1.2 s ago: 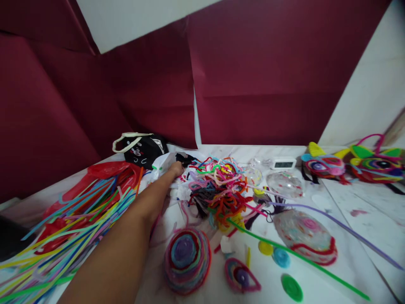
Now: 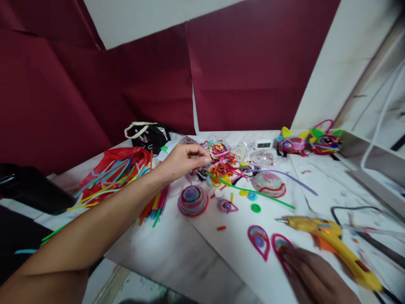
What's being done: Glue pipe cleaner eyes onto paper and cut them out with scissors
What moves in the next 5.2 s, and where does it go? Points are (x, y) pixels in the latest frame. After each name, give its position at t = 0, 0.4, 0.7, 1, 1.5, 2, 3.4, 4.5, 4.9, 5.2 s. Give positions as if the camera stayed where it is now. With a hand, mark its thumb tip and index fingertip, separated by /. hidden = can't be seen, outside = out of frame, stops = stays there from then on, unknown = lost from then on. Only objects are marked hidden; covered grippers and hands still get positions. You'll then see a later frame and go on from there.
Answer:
yellow hot glue gun: (329, 236) (329, 236) (329, 236) (329, 236) (329, 236) (333, 234) (331, 231) (401, 259) (404, 277) outside
left hand: (213, 161)/(210, 162) (263, 233)/(262, 226) (280, 241)/(274, 241) (281, 236)/(280, 231) (273, 243)/(277, 246) (278, 258)/(276, 257) (275, 258)/(277, 260) (271, 243)/(277, 246) (268, 229)/(271, 231) (272, 217)/(273, 221)
right hand: (290, 276)/(283, 256) (332, 300)/(321, 290) outside outside (352, 259)/(350, 254) (341, 248)/(341, 250) (335, 241)/(340, 248) (388, 274)/outside (391, 302)/(381, 290) outside

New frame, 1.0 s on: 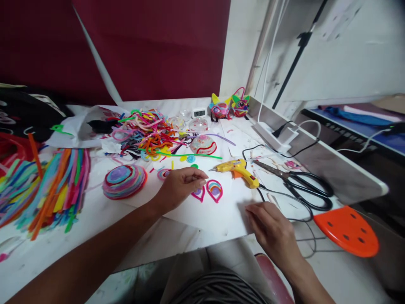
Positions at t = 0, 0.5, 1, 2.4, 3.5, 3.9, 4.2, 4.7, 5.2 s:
yellow hot glue gun: (239, 168) (239, 168) (239, 168) (237, 167) (257, 164) (258, 173) (263, 175) (264, 178) (260, 180)
left hand: (206, 182)/(206, 180) (201, 190)/(205, 191) (206, 199)/(207, 200) (205, 201)/(208, 202) (201, 191)/(207, 192) (198, 182)/(202, 183) (203, 172)/(205, 176) (193, 164)/(194, 167) (191, 163)/(194, 163)
right hand: (250, 214)/(246, 211) (248, 180)/(248, 177) (243, 176)/(245, 178) (241, 173)/(244, 177) (255, 177)/(265, 173) (256, 191)/(255, 188) (260, 194)/(262, 193) (261, 195)/(257, 191) (257, 197)/(257, 196)

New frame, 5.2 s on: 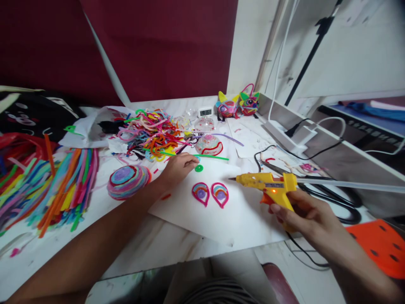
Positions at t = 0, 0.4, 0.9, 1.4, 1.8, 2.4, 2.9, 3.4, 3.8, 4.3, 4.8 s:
yellow hot glue gun: (272, 186) (276, 195) (281, 203) (273, 205) (270, 208) (266, 211) (255, 209) (247, 208) (245, 208) (245, 207) (260, 207)
left hand: (195, 163)/(199, 164) (208, 179)/(208, 181) (217, 196)/(216, 195) (216, 194)/(213, 196) (215, 193)/(214, 196) (215, 193)/(210, 199) (215, 192)/(212, 196) stops
right hand: (268, 205)/(269, 203) (270, 210)/(268, 204) (270, 216)/(269, 210) (267, 219)/(264, 212) (264, 222)/(259, 218) (263, 224)/(259, 221) (258, 219)/(256, 213) (249, 217)/(249, 210) (247, 218)/(246, 210) (247, 216)/(245, 209) (257, 221)/(252, 215)

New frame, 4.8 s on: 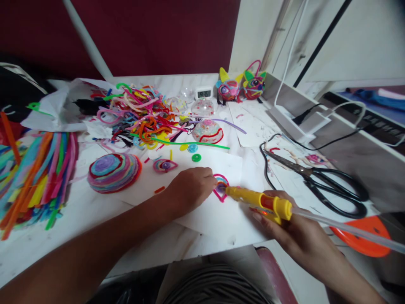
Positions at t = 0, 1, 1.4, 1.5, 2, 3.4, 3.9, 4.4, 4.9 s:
yellow hot glue gun: (265, 203) (267, 172) (268, 168) (267, 168) (265, 174) stops
left hand: (213, 184)/(212, 189) (208, 192)/(216, 189) (208, 192)/(216, 190) (208, 193)/(216, 190) (208, 193)/(215, 192) (208, 192)/(218, 190) (209, 193)/(218, 190) (204, 186)/(212, 183) (194, 162)/(197, 162)
right hand: (261, 218)/(255, 210) (263, 179)/(267, 174) (268, 175)/(275, 168) (266, 176)/(275, 166) (237, 199)/(227, 189) (233, 193)/(226, 182) (232, 192)/(226, 184) (241, 200)/(233, 190) (239, 208)/(232, 197)

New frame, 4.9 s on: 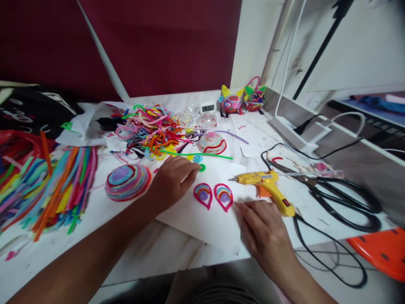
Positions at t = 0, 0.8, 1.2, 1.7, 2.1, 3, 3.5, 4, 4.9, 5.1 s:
yellow hot glue gun: (266, 184) (266, 184) (266, 184) (266, 184) (266, 182) (285, 180) (281, 201) (273, 201) (268, 201) (267, 201)
left hand: (199, 172)/(202, 172) (202, 167)/(203, 171) (201, 167)/(201, 169) (203, 163)/(204, 167) (207, 174)/(205, 176) (211, 180)/(210, 178) (211, 184)/(214, 182) (212, 186)/(216, 185) (214, 187)/(217, 188) (213, 188)/(217, 188)
right hand: (243, 217)/(236, 206) (244, 219)/(237, 208) (246, 219)/(237, 209) (273, 201)/(276, 186) (268, 196)/(274, 191) (286, 201)/(287, 193) (272, 215)/(275, 201) (268, 217)/(264, 206) (265, 212)/(264, 205) (265, 214)/(264, 206)

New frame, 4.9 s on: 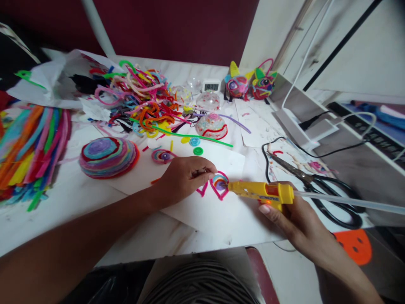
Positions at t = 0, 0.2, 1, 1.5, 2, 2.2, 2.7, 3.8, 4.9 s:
yellow hot glue gun: (266, 193) (266, 193) (264, 193) (266, 193) (265, 193) (265, 193) (273, 191) (286, 190) (284, 169)
left hand: (211, 174)/(215, 175) (210, 174)/(214, 175) (211, 175)/(215, 176) (212, 175)/(216, 177) (213, 175)/(216, 177) (213, 175)/(216, 177) (215, 178)/(220, 178) (221, 177)/(225, 181) (173, 116)/(176, 119)
right hand: (262, 204)/(261, 197) (261, 206)/(260, 198) (259, 205)/(261, 200) (262, 204)/(263, 200) (259, 205)/(262, 201) (261, 206)/(261, 201) (266, 203)/(266, 195) (278, 198)/(276, 193) (273, 178)/(283, 178)

